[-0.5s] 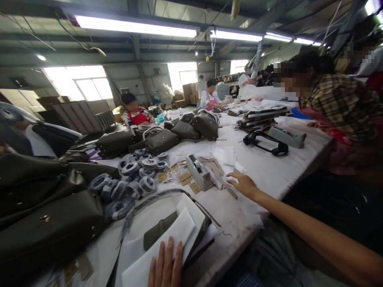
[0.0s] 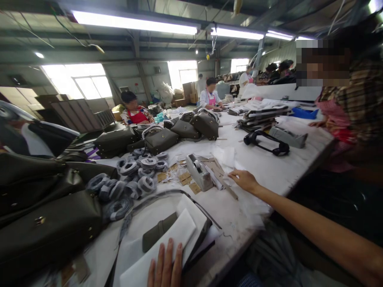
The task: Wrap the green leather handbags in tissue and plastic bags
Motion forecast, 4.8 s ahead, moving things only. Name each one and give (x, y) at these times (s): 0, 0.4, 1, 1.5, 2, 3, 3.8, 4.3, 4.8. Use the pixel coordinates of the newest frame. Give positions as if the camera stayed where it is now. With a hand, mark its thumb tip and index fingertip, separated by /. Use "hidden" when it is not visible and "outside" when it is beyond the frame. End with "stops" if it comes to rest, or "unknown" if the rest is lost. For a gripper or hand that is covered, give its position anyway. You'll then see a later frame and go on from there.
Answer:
green leather handbag with white padding: (163, 242) (162, 243) (156, 244) (155, 242) (164, 241) (168, 245) stops
white tissue strip: (241, 190) (225, 249) (233, 231) (213, 249) (219, 251) (182, 204) (174, 191) (168, 183) (190, 222)
right hand: (229, 175)/(227, 178) (227, 246)/(221, 247) (227, 198)/(226, 187) (177, 193)/(176, 185) (211, 235)/(200, 232) (178, 201)/(179, 201) (174, 201)/(177, 194) (162, 188)/(165, 185) (202, 227)/(185, 228)

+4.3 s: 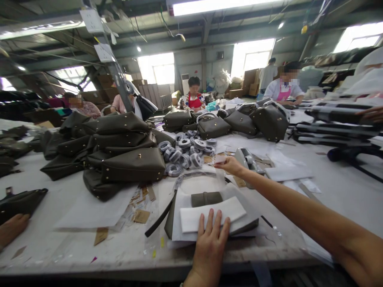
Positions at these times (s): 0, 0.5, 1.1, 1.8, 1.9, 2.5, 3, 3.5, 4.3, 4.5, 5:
white tissue strip: (219, 164) (237, 203) (236, 208) (233, 206) (234, 206) (239, 209) (244, 221) (247, 223) (235, 208) (235, 209) (233, 206)
left hand: (228, 235)/(230, 219) (226, 234)/(229, 217) (223, 232)/(235, 217) (233, 242)/(235, 217) (241, 238)/(236, 218) (239, 232)/(236, 218) (239, 232)/(239, 217) (238, 232)/(240, 217) (238, 231)/(238, 222) (237, 230)/(238, 220) (236, 229)/(235, 218)
right hand: (213, 167)/(214, 166) (249, 213)/(232, 205) (258, 254)/(237, 232) (248, 234)/(238, 222) (247, 235)/(239, 223) (278, 272)/(268, 253) (275, 277)/(258, 270) (280, 280)/(263, 276) (238, 213)/(235, 218) (241, 217)/(234, 215) (235, 211)/(230, 206)

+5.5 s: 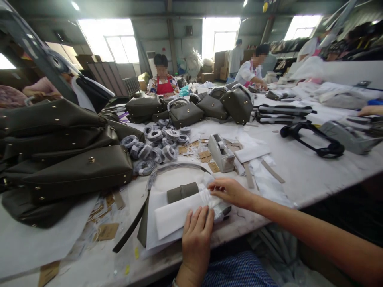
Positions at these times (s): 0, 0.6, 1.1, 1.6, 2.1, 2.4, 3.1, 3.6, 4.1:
white tissue strip: (211, 199) (211, 200) (212, 200) (212, 200) (212, 199) (211, 200) (209, 199) (204, 196) (203, 187)
piece of clear tape: hidden (224, 147) (231, 157) (237, 161) (248, 203) (224, 212) (215, 213) hidden hidden
left hand: (210, 221)/(214, 210) (212, 222)/(214, 210) (212, 222)/(215, 210) (211, 221)/(214, 210) (210, 221)/(214, 211) (211, 221)/(214, 211) (211, 220)/(213, 210) (217, 228)/(214, 210) (216, 219)/(214, 211)
right hand: (213, 188)/(211, 186) (224, 144)/(222, 148) (234, 157)/(233, 162) (237, 166)/(238, 171) (254, 196)/(248, 201) (229, 229)/(235, 224) (225, 225)/(229, 218) (218, 216)/(216, 209) (214, 212)/(214, 207)

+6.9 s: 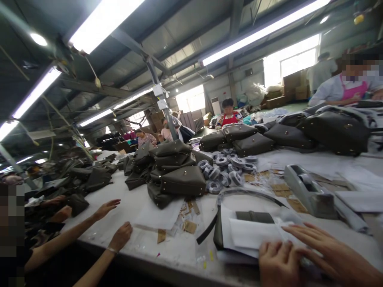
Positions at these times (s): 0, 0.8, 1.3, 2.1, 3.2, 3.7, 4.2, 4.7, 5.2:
green leather handbag with white padding: (257, 231) (259, 223) (251, 215) (256, 215) (238, 198) (236, 199) (239, 200) (277, 227) (277, 237)
white tissue strip: (291, 227) (293, 223) (275, 206) (281, 211) (251, 183) (250, 185) (254, 185) (310, 231) (310, 222)
white tissue strip: hidden hidden outside outside (269, 236) (260, 236) (253, 242) (269, 274) (242, 207)
left hand: (304, 258)/(298, 246) (249, 247)/(259, 236) (246, 244)/(247, 227) (246, 243)/(251, 229) (231, 223)/(224, 205) (226, 224)/(221, 207) (228, 223)/(224, 208) (259, 256)/(267, 248) (263, 262)/(271, 257)
right hand: (292, 248)/(281, 229) (298, 265)/(299, 261) (303, 236)/(294, 230) (379, 265)/(367, 260) (309, 269)/(302, 248) (260, 203)/(254, 199) (261, 222)/(249, 211) outside/(273, 283) (243, 201)/(251, 204)

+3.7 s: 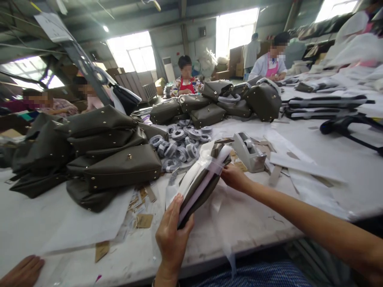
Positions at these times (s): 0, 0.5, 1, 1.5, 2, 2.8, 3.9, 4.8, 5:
green leather handbag with white padding: (197, 182) (200, 182) (236, 201) (235, 209) (231, 206) (236, 203) (236, 205) (240, 203) (241, 203)
white tissue strip: (212, 163) (215, 162) (263, 198) (262, 189) (262, 195) (263, 205) (262, 203) (265, 198) (266, 199)
white tissue strip: (220, 214) (215, 225) (238, 269) (202, 184) (198, 182) (208, 217) (214, 229) (225, 228) (228, 235)
left hand: (187, 212)/(180, 198) (189, 211)/(184, 197) (221, 236)/(228, 227) (223, 238)/(230, 231) (223, 238)/(229, 230) (223, 239)/(223, 226) (215, 235)/(218, 220) (219, 229)/(218, 210) (220, 230)/(219, 211)
right hand: (217, 176)/(212, 172) (219, 195)/(208, 187) (246, 263)/(234, 259) (201, 176)/(209, 176) (196, 176)/(199, 174) (216, 215)/(205, 217) (235, 249)/(222, 251) (235, 259)/(227, 256) (231, 269)/(230, 283)

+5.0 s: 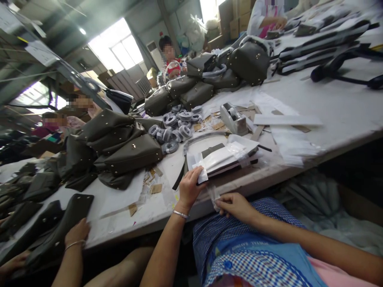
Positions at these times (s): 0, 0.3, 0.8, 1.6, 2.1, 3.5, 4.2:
white tissue strip: (239, 151) (238, 152) (230, 147) (230, 148) (231, 148) (235, 152) (236, 153)
white tissue strip: (205, 177) (207, 179) (203, 171) (206, 176) (205, 172) (201, 174) (209, 189)
right hand: (215, 201)/(216, 209) (211, 207)/(215, 212) (206, 164)/(206, 164) (204, 172)/(197, 161) (206, 181)/(197, 163) (217, 200)/(207, 200) (221, 195)/(208, 199)

